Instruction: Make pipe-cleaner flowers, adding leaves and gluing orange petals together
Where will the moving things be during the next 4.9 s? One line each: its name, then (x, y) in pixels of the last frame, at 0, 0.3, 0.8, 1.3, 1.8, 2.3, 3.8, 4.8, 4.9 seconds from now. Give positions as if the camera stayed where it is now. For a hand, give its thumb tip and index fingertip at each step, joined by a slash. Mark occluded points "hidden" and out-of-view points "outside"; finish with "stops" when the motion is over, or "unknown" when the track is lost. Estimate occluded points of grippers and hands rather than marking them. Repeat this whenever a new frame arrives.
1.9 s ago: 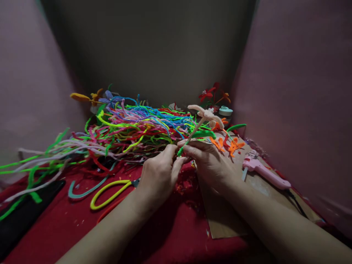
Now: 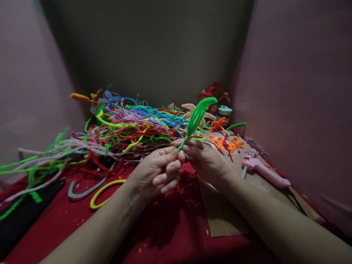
left hand: (180, 152)/(185, 159) (182, 151)/(186, 160) (184, 149)/(181, 163) (181, 154)/(178, 162) (183, 153)/(181, 162) (186, 154)/(184, 156) (184, 151)/(181, 159) (183, 153)/(185, 158) (181, 148)/(183, 156)
right hand: (184, 149)/(180, 144) (183, 148)/(180, 147) (184, 145)/(180, 147) (183, 145)/(178, 147) (183, 146)/(182, 149) (182, 146)/(178, 145) (184, 148)/(181, 146) (185, 151)/(181, 154) (186, 148)/(182, 152)

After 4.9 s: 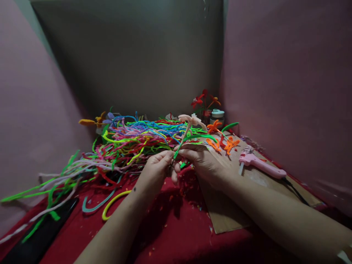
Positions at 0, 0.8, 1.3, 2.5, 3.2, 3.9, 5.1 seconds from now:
left hand: (176, 154)/(180, 161) (175, 161)/(176, 166) (175, 158)/(177, 163) (178, 159)/(182, 166) (177, 160)/(177, 158) (179, 157)/(179, 162) (176, 161)/(174, 164)

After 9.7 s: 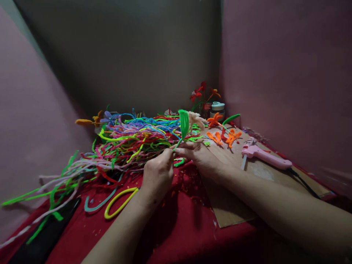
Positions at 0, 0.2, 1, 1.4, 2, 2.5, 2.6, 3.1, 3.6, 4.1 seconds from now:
peach pipe-cleaner flower with green leaf: (186, 129) (183, 128) (187, 127) (184, 129) (181, 128) (172, 140) (172, 140) (169, 142) (168, 142) (163, 143)
left hand: (175, 157)/(177, 160) (177, 152)/(178, 160) (180, 152)/(181, 160) (177, 157)/(176, 166) (178, 151)/(178, 159) (170, 146)/(166, 151) (176, 152)/(168, 157) (177, 155)/(171, 164) (175, 158)/(174, 161) (173, 154)/(170, 159)
right hand: (175, 149)/(172, 153) (175, 151)/(172, 158) (177, 150)/(172, 151) (177, 151)/(174, 152) (176, 150)/(171, 153) (172, 162)/(169, 163) (172, 165)/(168, 167) (171, 171)/(168, 174) (169, 174)/(168, 175) (168, 167)/(172, 177)

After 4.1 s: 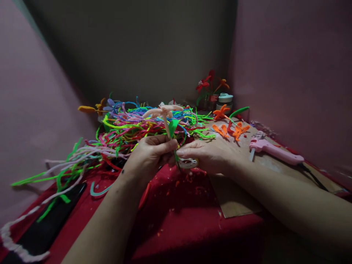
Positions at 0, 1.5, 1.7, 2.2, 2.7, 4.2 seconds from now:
peach pipe-cleaner flower with green leaf: (169, 131) (169, 128) (171, 129) (164, 131) (168, 129) (180, 144)
left hand: (180, 143)/(176, 148) (182, 145)/(184, 142) (183, 143)/(183, 142) (178, 143)/(181, 141) (180, 139)/(182, 145) (186, 148)/(181, 165)
right hand: (175, 155)/(178, 166) (178, 160)/(171, 169) (177, 158)/(169, 163) (179, 152)/(172, 168) (176, 156)/(177, 167) (192, 165)/(197, 176)

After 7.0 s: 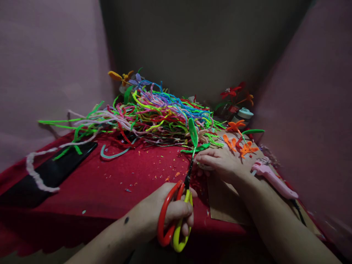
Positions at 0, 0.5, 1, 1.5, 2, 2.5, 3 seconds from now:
scissors with yellow and red handles: (180, 204) (180, 199) (153, 174) (149, 160) stops
small roll of floral tape: (205, 166) (207, 165) (209, 163) (206, 160) (208, 163) (211, 165) (215, 169)
left hand: (193, 210)/(197, 213) (194, 203)/(192, 205) (158, 173)/(154, 173) (198, 153)/(197, 153) (192, 156)/(195, 161) (189, 157)/(192, 162) (204, 175)/(207, 171)
right hand: (199, 159)/(197, 164) (200, 162)/(200, 167) (202, 157)/(196, 163) (201, 155)/(197, 160) (198, 157)/(197, 168) (199, 156)/(196, 163) (207, 166)/(201, 166)

